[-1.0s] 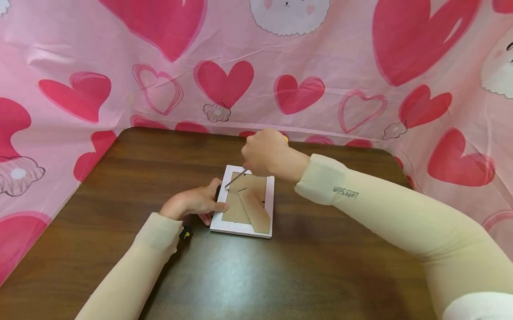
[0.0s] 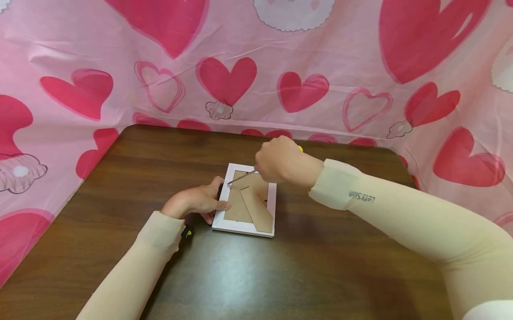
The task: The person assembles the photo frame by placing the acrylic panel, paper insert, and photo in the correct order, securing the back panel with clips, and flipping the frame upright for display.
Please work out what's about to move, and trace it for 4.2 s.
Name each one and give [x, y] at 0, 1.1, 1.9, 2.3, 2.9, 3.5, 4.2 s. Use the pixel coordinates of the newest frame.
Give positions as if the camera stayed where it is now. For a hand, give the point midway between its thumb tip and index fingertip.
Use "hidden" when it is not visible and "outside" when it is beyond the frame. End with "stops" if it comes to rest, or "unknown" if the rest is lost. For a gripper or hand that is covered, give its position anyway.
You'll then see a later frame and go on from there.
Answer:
screwdriver with black and yellow handle: [253, 172] [257, 220] [255, 218] [257, 218] [266, 208] [266, 197] [263, 188]
right hand: [264, 169] [261, 229] [265, 232] [261, 231] [270, 221] [272, 203] [270, 192]

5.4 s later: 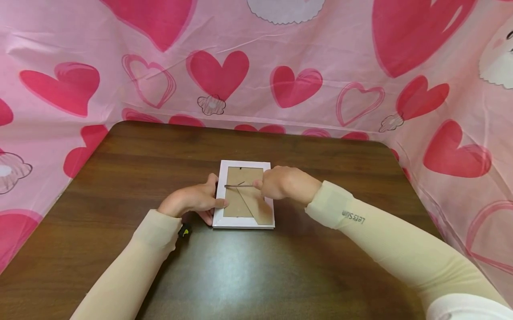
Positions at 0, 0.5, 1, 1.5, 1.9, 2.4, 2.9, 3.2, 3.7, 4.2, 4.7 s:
screwdriver with black and yellow handle: [253, 185] [256, 186] [261, 190] [255, 183] [242, 180] [242, 176] [253, 179] [257, 180] [258, 185] [259, 182] [259, 187]
right hand: [260, 185] [262, 188] [265, 190] [262, 182] [257, 175] [254, 167] [261, 178] [265, 180] [269, 187] [269, 185] [268, 190]

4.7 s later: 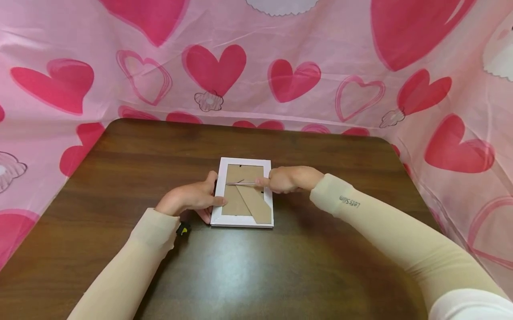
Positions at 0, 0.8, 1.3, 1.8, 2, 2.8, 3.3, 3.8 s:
screwdriver with black and yellow handle: [256, 184] [258, 184] [257, 185] [268, 189] [275, 202] [276, 212] [275, 220] [272, 218]
right hand: [266, 188] [270, 189] [261, 186] [274, 197] [284, 208] [288, 217] [288, 227] [286, 228]

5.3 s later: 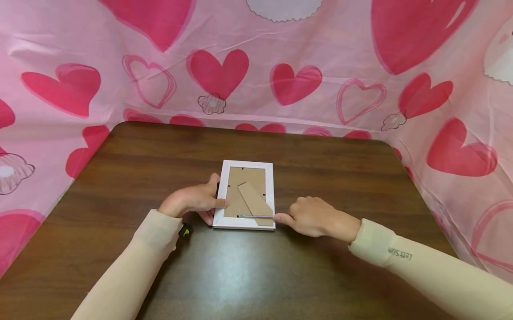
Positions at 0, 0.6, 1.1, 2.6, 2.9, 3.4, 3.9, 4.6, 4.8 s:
screwdriver with black and yellow handle: [273, 217] [272, 217] [272, 218] [275, 218] [299, 191] [326, 181] [336, 180] stops
right hand: [287, 227] [286, 227] [284, 230] [289, 227] [306, 204] [325, 186] [335, 182] stops

